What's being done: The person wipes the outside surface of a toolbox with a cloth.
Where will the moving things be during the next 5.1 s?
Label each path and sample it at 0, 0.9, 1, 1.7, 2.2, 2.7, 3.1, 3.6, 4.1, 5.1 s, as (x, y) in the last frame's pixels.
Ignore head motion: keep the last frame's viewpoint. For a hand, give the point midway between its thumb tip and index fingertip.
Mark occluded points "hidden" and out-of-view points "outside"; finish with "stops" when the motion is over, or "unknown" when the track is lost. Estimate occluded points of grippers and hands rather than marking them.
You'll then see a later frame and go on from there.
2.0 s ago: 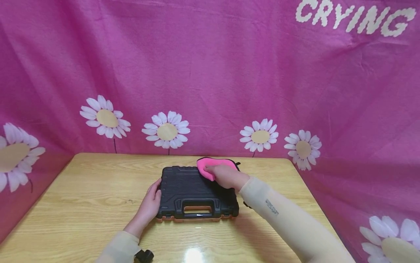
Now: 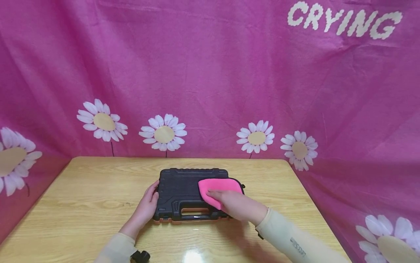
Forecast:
pink cloth with black trim: (220, 192) (223, 175) (222, 175) (226, 182) (230, 197) (232, 206) (233, 210) (232, 212) (254, 202) (284, 183)
right hand: (216, 195) (217, 171) (216, 170) (220, 183) (229, 202) (223, 209) (225, 212) (232, 211) (256, 185) (283, 168)

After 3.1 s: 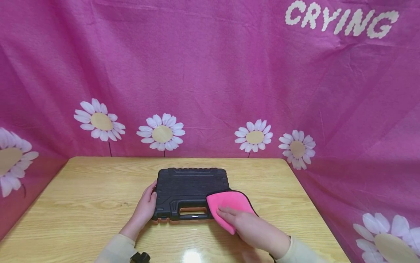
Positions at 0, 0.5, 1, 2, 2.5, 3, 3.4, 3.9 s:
pink cloth with black trim: (231, 209) (230, 211) (252, 201) (282, 182) (260, 193) (260, 197) stops
right hand: (223, 212) (230, 211) (254, 184) (281, 167) (253, 183) (247, 197) (247, 200) (245, 203)

